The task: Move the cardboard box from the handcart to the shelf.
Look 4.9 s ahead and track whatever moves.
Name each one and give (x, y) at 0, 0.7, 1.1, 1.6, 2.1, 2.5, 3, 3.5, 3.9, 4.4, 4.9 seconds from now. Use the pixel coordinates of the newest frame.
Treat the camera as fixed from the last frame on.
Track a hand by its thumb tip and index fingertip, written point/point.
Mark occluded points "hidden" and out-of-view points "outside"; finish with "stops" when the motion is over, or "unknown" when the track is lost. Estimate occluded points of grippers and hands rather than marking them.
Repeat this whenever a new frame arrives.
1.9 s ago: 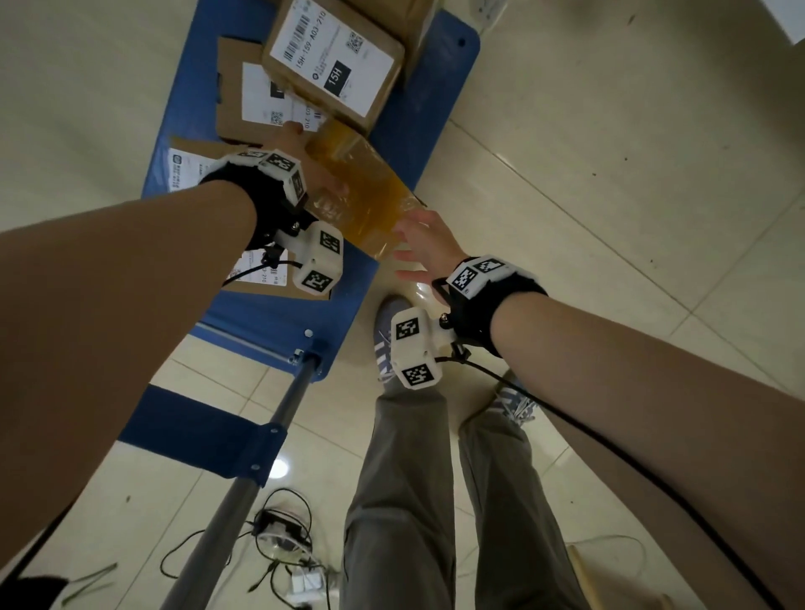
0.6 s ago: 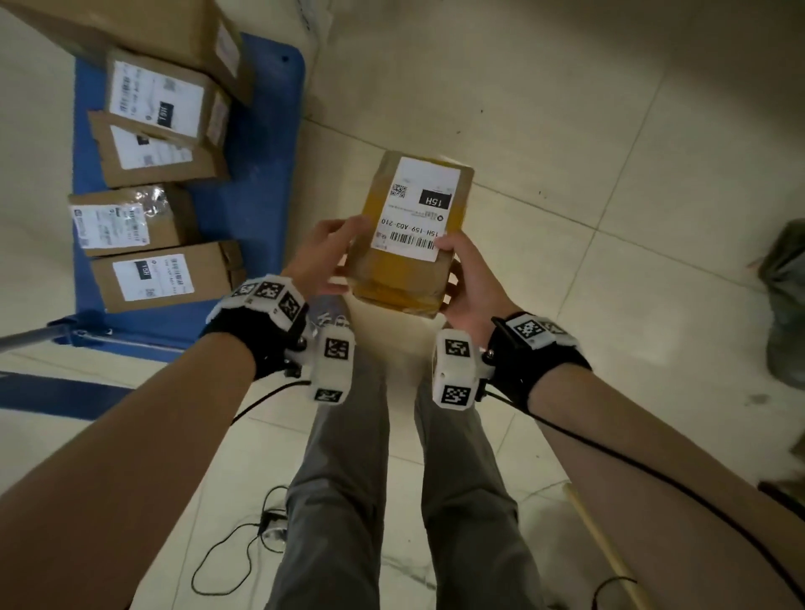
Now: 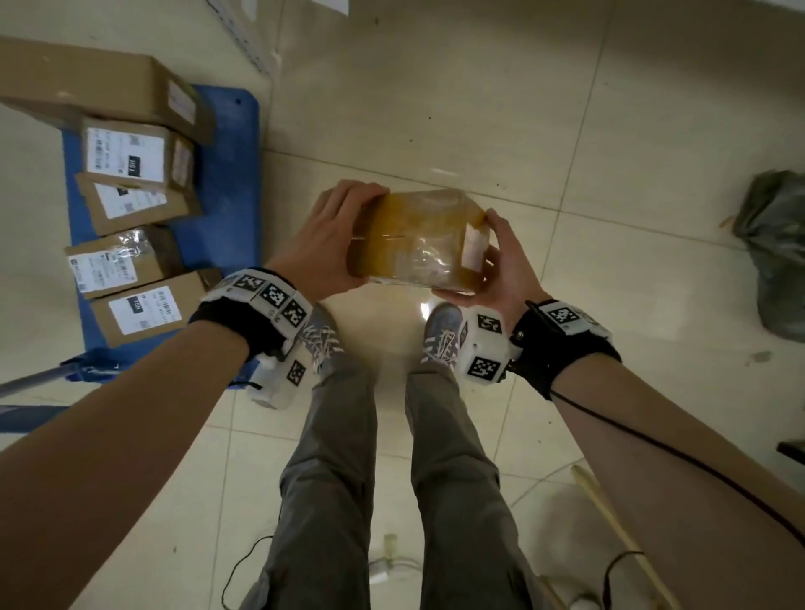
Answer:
yellow-taped cardboard box: (419, 239) (474, 235) (559, 178) (685, 59) outside outside outside outside outside outside outside
left hand: (375, 282)/(381, 196) (392, 258)/(411, 160) (489, 63)/(469, 115) outside/(613, 12) outside outside outside outside outside outside outside
right hand: (483, 214)/(458, 238) (523, 190)/(521, 221) (637, 109)/(624, 150) outside/(728, 29) outside outside outside outside outside outside outside

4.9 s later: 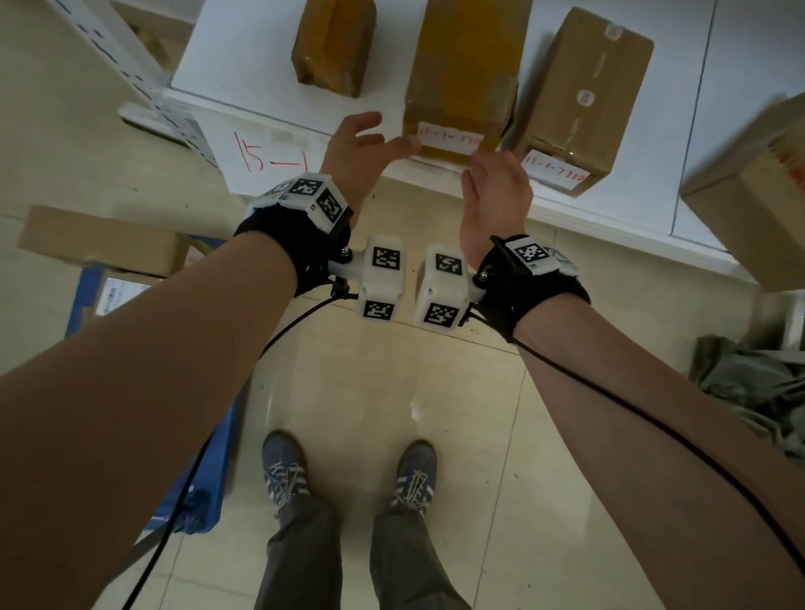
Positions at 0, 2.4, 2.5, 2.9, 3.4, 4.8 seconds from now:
long brown box with white labels: hidden hidden (212, 443) (315, 402) (413, 363) (456, 232)
right hand: (470, 159)/(495, 153) (244, 410)/(245, 411) (255, 411)/(258, 412) (312, 394)/(314, 410) (406, 395)/(396, 403) outside/(636, 421)

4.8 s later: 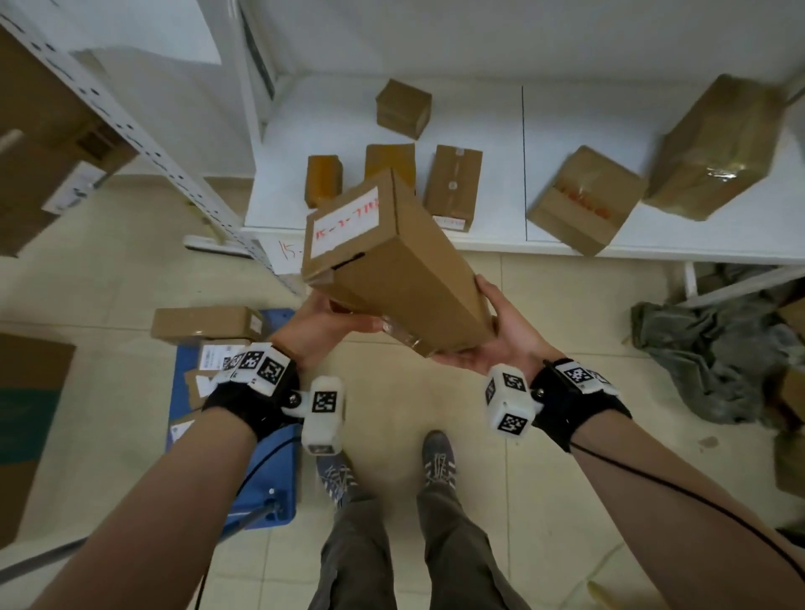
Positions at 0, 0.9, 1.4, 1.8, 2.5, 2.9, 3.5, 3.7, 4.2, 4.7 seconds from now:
long brown box with white labels: (396, 264) (438, 263) (458, 252) (466, 194) outside outside outside outside outside outside
left hand: (385, 325)/(374, 287) (411, 301)/(400, 209) (425, 293)/(423, 187) (390, 252)/(390, 102) unknown
right hand: (467, 278)/(449, 306) (467, 218)/(452, 254) (498, 203)/(470, 238) (502, 121)/(474, 176) unknown

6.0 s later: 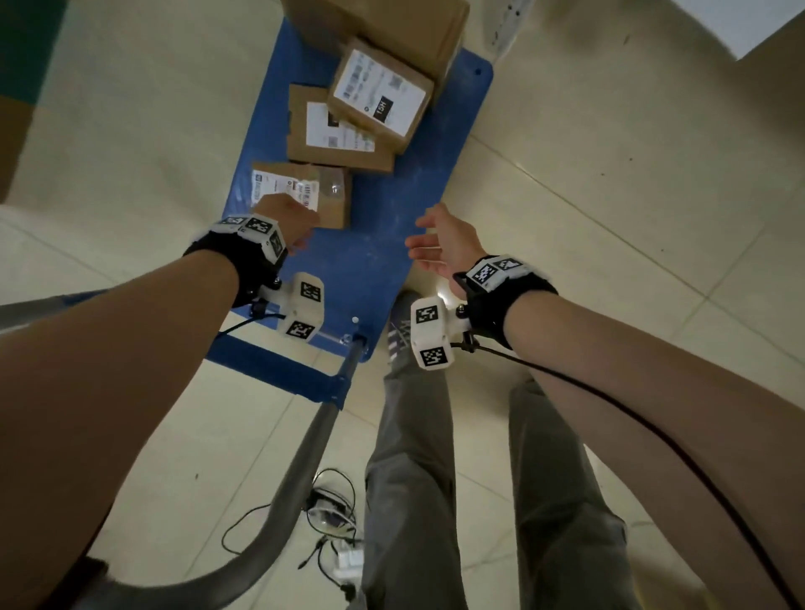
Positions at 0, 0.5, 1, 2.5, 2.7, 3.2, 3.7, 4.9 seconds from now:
small clear-taped box with shipping label: (302, 194) (296, 191) (300, 211) outside hidden hidden hidden hidden
left hand: (315, 218)/(313, 222) (300, 211)/(271, 206) (273, 195)/(261, 213) unknown
right hand: (428, 213)/(418, 228) (341, 208)/(350, 219) (330, 211)/(347, 214) outside unknown

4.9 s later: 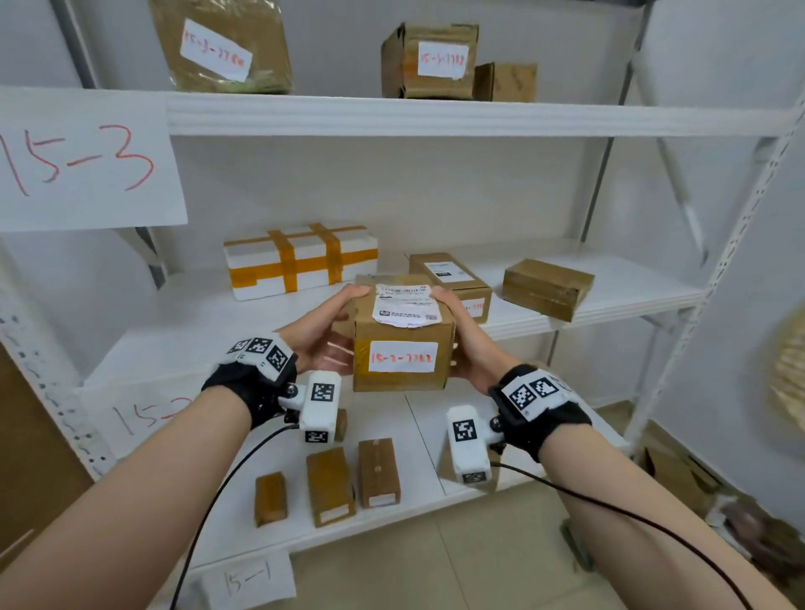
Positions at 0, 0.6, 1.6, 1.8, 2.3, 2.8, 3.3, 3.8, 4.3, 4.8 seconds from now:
long brown box with white labels: (453, 282) (453, 282) (453, 282) (453, 282) (453, 282) (454, 283) (446, 285) (440, 275) (416, 276) (426, 278)
small clear-taped box with shipping label: (402, 332) (457, 287) (530, 239) (518, 240) (514, 231) (523, 249) (502, 263) (497, 251) (471, 273) (479, 280)
left hand: (370, 290)/(373, 325) (424, 258)/(411, 279) (463, 256)/(454, 267) (495, 232)/(482, 260) (518, 226)/(504, 244) (459, 263)/(428, 263) (457, 270)/(429, 292) (437, 269)/(418, 279) (414, 262)/(390, 271) (420, 264)/(401, 277)
right hand: (434, 290)/(409, 317) (488, 272)/(466, 292) (571, 240)/(538, 250) (556, 244)/(527, 253) (550, 237)/(529, 247) (544, 256)/(550, 267) (522, 265)/(523, 279) (519, 258)/(514, 270) (484, 263)/(480, 282) (495, 271)/(502, 300)

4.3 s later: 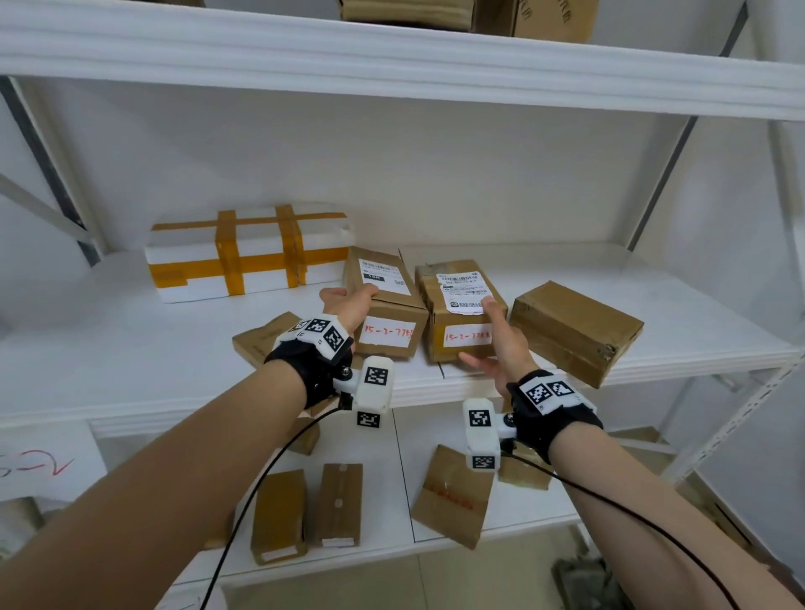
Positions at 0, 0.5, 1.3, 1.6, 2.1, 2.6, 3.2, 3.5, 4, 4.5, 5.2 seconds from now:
long brown box with white labels: (385, 301) (398, 306) (378, 279) (345, 272) (334, 281) (191, 278) (141, 330) (153, 325) (150, 319) (150, 319) hidden
small clear-taped box with shipping label: (460, 308) (474, 314) (474, 322) (471, 317) (465, 317) (263, 263) (205, 328) (213, 328) (223, 321) (223, 321) hidden
left hand: (378, 285)/(349, 291) (386, 291)/(363, 301) (366, 285)/(333, 295) (331, 281)/(307, 292) (308, 286)/(298, 296) (118, 302)/(127, 310) (10, 333)/(44, 353) outside/(22, 349) outside outside outside
right hand: (481, 295)/(476, 316) (497, 307)/(506, 338) (400, 297)/(388, 305) (424, 291)/(443, 305) (446, 314)/(496, 312) (235, 288)/(301, 277) (112, 337)/(194, 326) (131, 344)/(182, 329) (175, 384)/(199, 378) outside outside

